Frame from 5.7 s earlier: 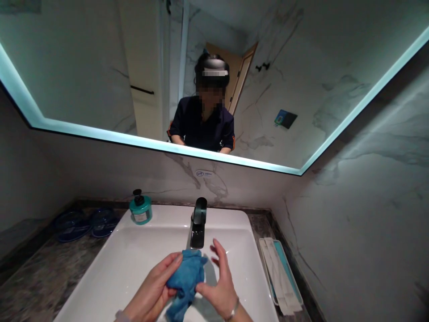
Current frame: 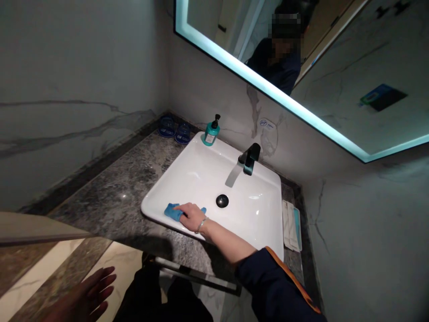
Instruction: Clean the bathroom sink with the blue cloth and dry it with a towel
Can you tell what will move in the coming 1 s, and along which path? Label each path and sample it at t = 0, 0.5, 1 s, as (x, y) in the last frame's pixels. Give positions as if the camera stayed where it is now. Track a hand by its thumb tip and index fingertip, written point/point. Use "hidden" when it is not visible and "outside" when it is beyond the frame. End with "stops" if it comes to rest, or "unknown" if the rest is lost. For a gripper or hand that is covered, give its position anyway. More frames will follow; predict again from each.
blue cloth: (177, 212) (128, 203) (197, 245)
right hand: (185, 218)/(180, 211) (140, 211)/(135, 209) (193, 265)/(187, 249)

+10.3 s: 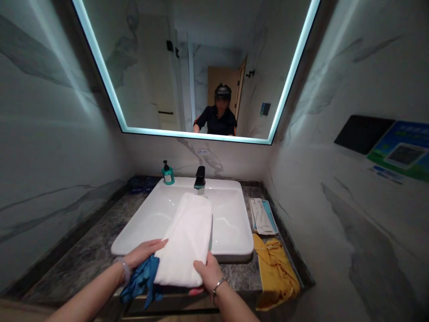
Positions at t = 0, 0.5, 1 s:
blue cloth: (142, 281) (142, 281) (158, 212)
white folded towel: (186, 243) (187, 257) (180, 256)
right hand: (188, 260)/(193, 254) (212, 269)/(208, 244) (198, 269)/(194, 249)

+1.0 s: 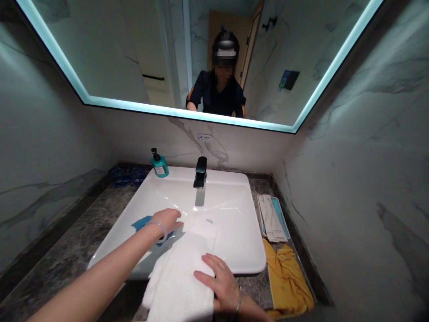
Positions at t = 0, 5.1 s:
white folded towel: (180, 284) (64, 251)
white towel with small logo: (201, 229) (176, 219)
right hand: (202, 299)/(197, 275) (244, 209)/(244, 211)

